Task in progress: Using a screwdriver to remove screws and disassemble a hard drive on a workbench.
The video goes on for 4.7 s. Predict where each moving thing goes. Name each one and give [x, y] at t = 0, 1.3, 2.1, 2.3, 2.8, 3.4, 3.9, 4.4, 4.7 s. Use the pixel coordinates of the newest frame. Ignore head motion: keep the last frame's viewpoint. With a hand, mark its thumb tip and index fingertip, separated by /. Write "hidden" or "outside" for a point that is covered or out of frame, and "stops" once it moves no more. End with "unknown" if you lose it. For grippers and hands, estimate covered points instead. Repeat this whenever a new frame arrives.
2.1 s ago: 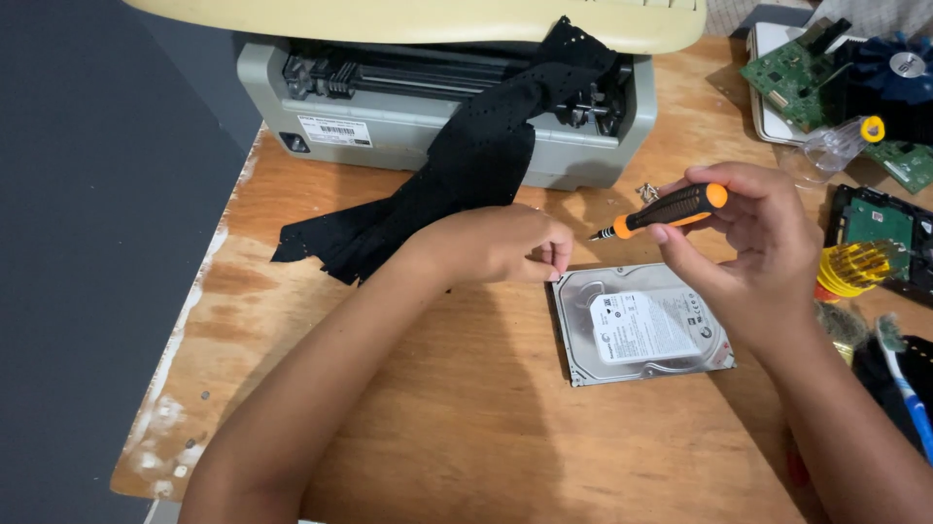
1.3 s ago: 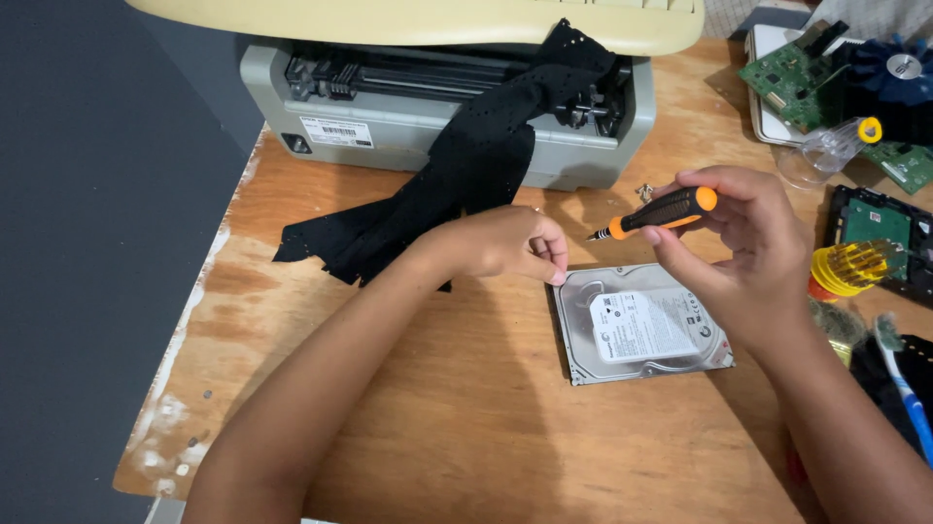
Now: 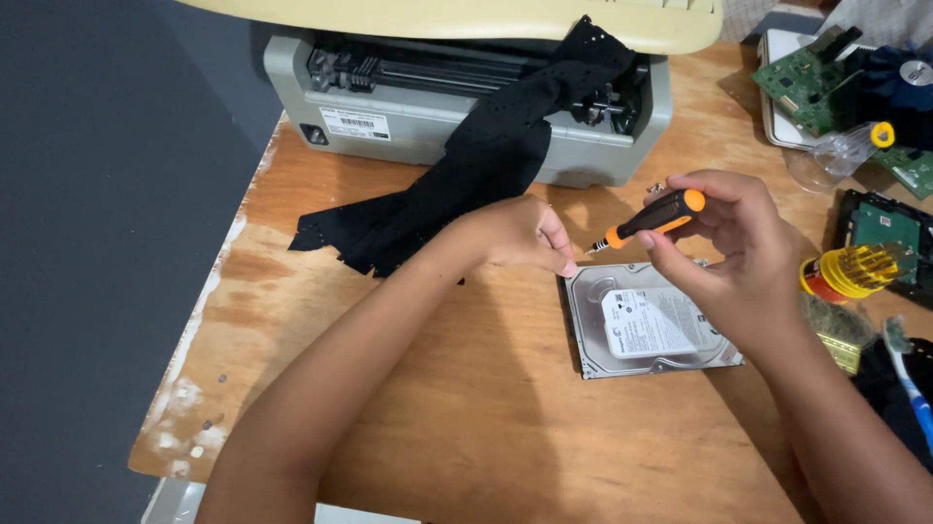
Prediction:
orange and black screwdriver: [650, 220] [731, 184] [743, 178] [746, 178] [622, 231] [624, 231] [603, 242] [587, 259] [614, 237]
left hand: [575, 276]/[567, 271] [527, 261]/[555, 249] [532, 265]/[553, 292] [525, 259]/[555, 275] [567, 276]/[569, 269] [565, 271]/[567, 268] [564, 272]/[568, 269] [560, 277]/[566, 267] [566, 272]/[571, 269]
right hand: [643, 242]/[679, 188] [719, 199]/[788, 145] [731, 193]/[807, 142] [735, 193]/[811, 140] [617, 254]/[641, 198] [619, 251]/[645, 197] [605, 262]/[620, 217] [590, 282]/[594, 238] [613, 252]/[624, 203]

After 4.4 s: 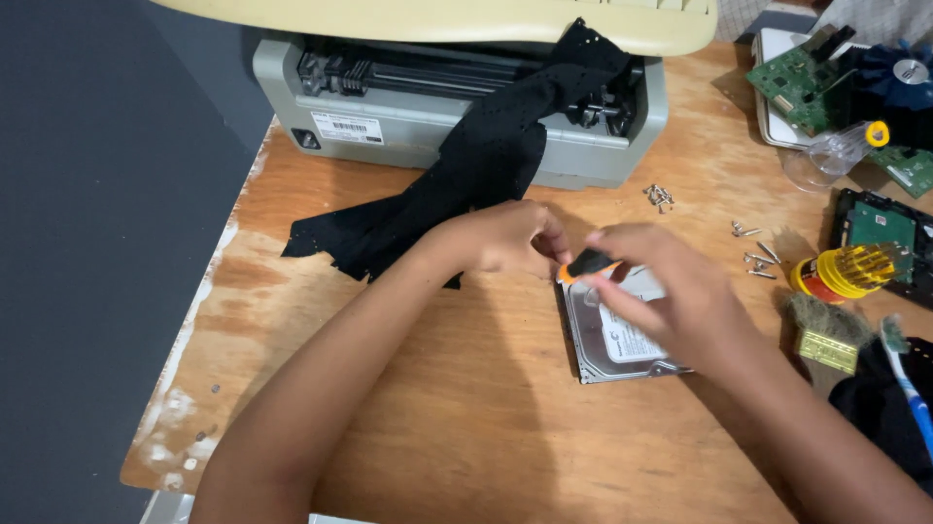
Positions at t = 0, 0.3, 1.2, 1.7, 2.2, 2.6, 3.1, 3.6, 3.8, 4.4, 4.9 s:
orange and black screwdriver: [586, 265] [613, 243] [598, 242] [609, 243] [604, 238] [605, 234] [607, 233] [606, 232] [611, 237] [605, 238] [598, 240]
left hand: [559, 281]/[565, 271] [564, 276]/[570, 273] [562, 274]/[566, 275] [562, 280]/[563, 274] [601, 277]/[601, 234] [606, 275]/[615, 218] [594, 263]/[624, 177] [593, 260]/[614, 150] [603, 274]/[622, 160] [598, 285]/[618, 167] [593, 277]/[617, 179]
right hand: [589, 288]/[593, 243] [612, 258]/[624, 208] [618, 248]/[603, 195] [604, 249]/[623, 202] [613, 241]/[621, 210] [618, 243]/[612, 206] [619, 244]/[608, 210] [630, 233]/[609, 199] [616, 252]/[604, 206] [624, 244]/[604, 200] [615, 249]/[600, 214]

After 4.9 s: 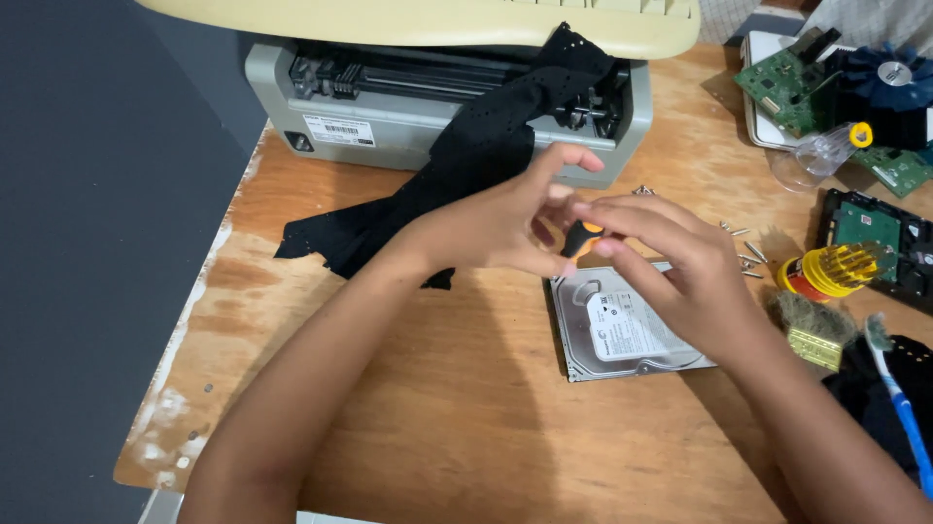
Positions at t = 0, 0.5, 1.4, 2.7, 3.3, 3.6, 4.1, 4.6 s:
orange and black screwdriver: [580, 240] [578, 241] [587, 230] [571, 238] [569, 232] [588, 244] outside outside
left hand: [576, 276]/[599, 181] [571, 280]/[597, 187] [580, 262]/[597, 174] [573, 280]/[592, 185] [566, 274]/[586, 189] [564, 288]/[584, 191] [694, 230]/[725, 230] [701, 210]/[718, 215]
right hand: [596, 248]/[581, 214] [592, 259]/[571, 259] [588, 249]/[592, 199] [580, 252]/[564, 205] [578, 254]/[563, 199] [586, 254]/[594, 198] outside outside

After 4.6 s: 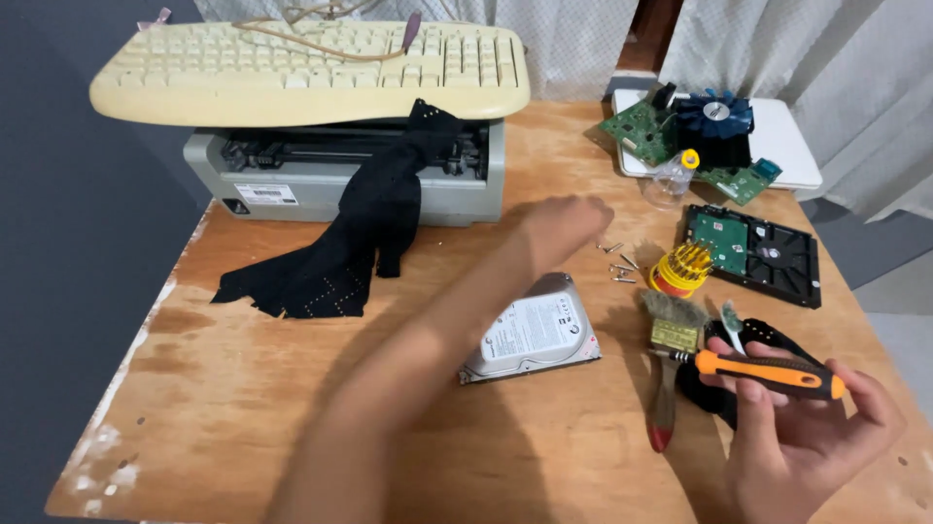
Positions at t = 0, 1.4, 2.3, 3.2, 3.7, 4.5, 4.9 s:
orange and black screwdriver: [755, 373] [703, 350] [686, 362] [687, 366] [686, 364] [556, 296] [529, 281]
silver hard drive with white label: [528, 330] [537, 294] stops
left hand: [576, 235]/[588, 237] [486, 296]/[484, 295] [484, 319]/[476, 318] [462, 280]/[451, 310] [480, 309]/[474, 313] [476, 320]/[478, 319] [477, 321]/[480, 318]
right hand: [757, 373]/[837, 372] [707, 349]/[714, 338] [691, 368]/[743, 336] [692, 368]/[744, 335] [690, 363]/[697, 359] [553, 328]/[581, 267] [529, 299]/[554, 257]

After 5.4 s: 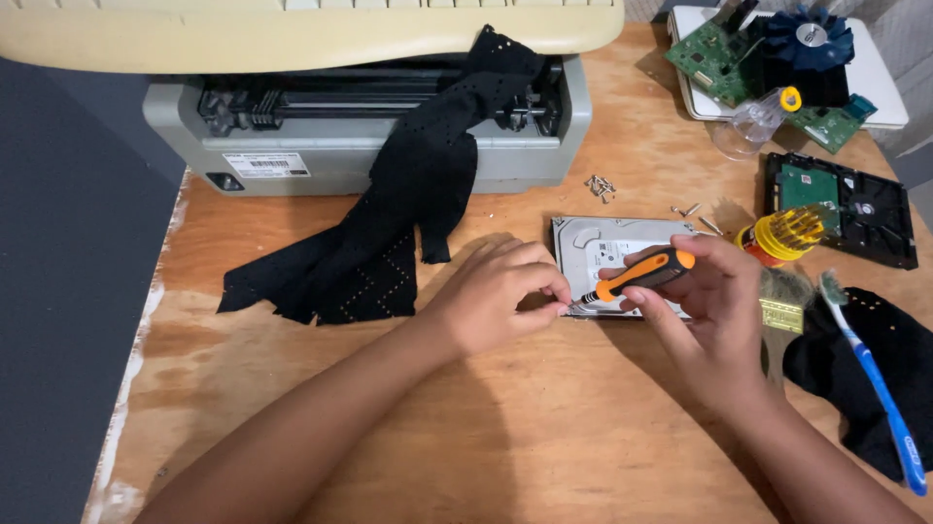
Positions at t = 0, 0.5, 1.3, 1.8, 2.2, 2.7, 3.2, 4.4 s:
orange and black screwdriver: [639, 275] [632, 273] [630, 271] [631, 271] [631, 271] [627, 278] [619, 272] [600, 268]
left hand: [560, 304]/[561, 305] [557, 304]/[558, 307] [562, 309]/[559, 308] [562, 307]/[560, 306] [558, 310]/[556, 310] [559, 306]/[560, 305] [559, 306]/[559, 304] [573, 305]/[576, 280]
right hand: [631, 299]/[679, 250] [625, 298]/[670, 246] [623, 295]/[671, 241] [621, 294]/[669, 239] [623, 298]/[675, 243] [619, 303]/[664, 246] [613, 299]/[653, 248] [635, 265]/[613, 235]

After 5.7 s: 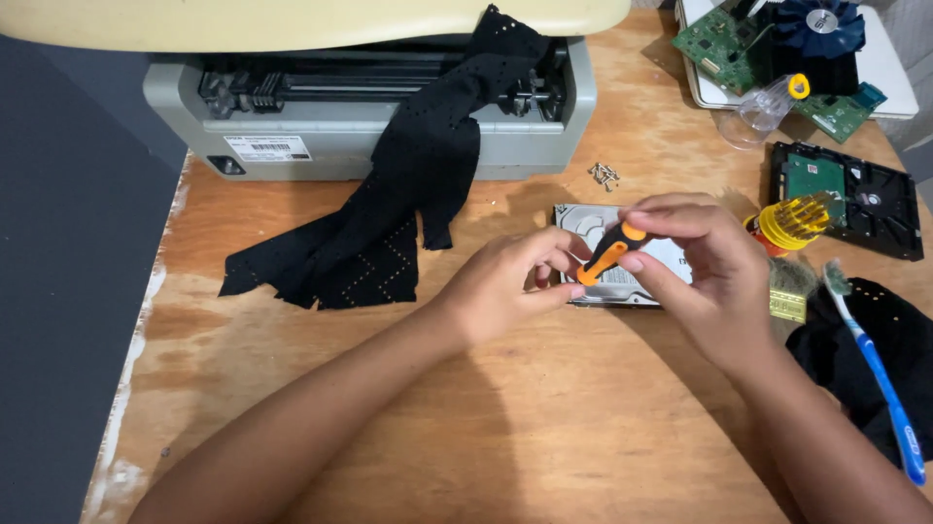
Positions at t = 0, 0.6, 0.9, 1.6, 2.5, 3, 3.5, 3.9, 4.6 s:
orange and black screwdriver: [609, 253] [612, 259] [605, 264] [605, 267] [604, 260] [599, 259] [591, 263] [602, 259] [611, 277]
left hand: [581, 294]/[583, 262] [578, 292]/[587, 267] [579, 296]/[583, 267] [574, 296]/[585, 253] [580, 295]/[589, 241] [581, 300]/[581, 235] [579, 299]/[579, 234] [576, 297]/[578, 240] [563, 283]/[581, 265]
right hand: [626, 261]/[639, 223] [620, 265]/[639, 228] [629, 262]/[616, 234] [644, 258]/[614, 252] [622, 260]/[623, 238] [614, 270]/[615, 228] [610, 280]/[597, 232] [603, 280]/[611, 225] [608, 288]/[625, 242]

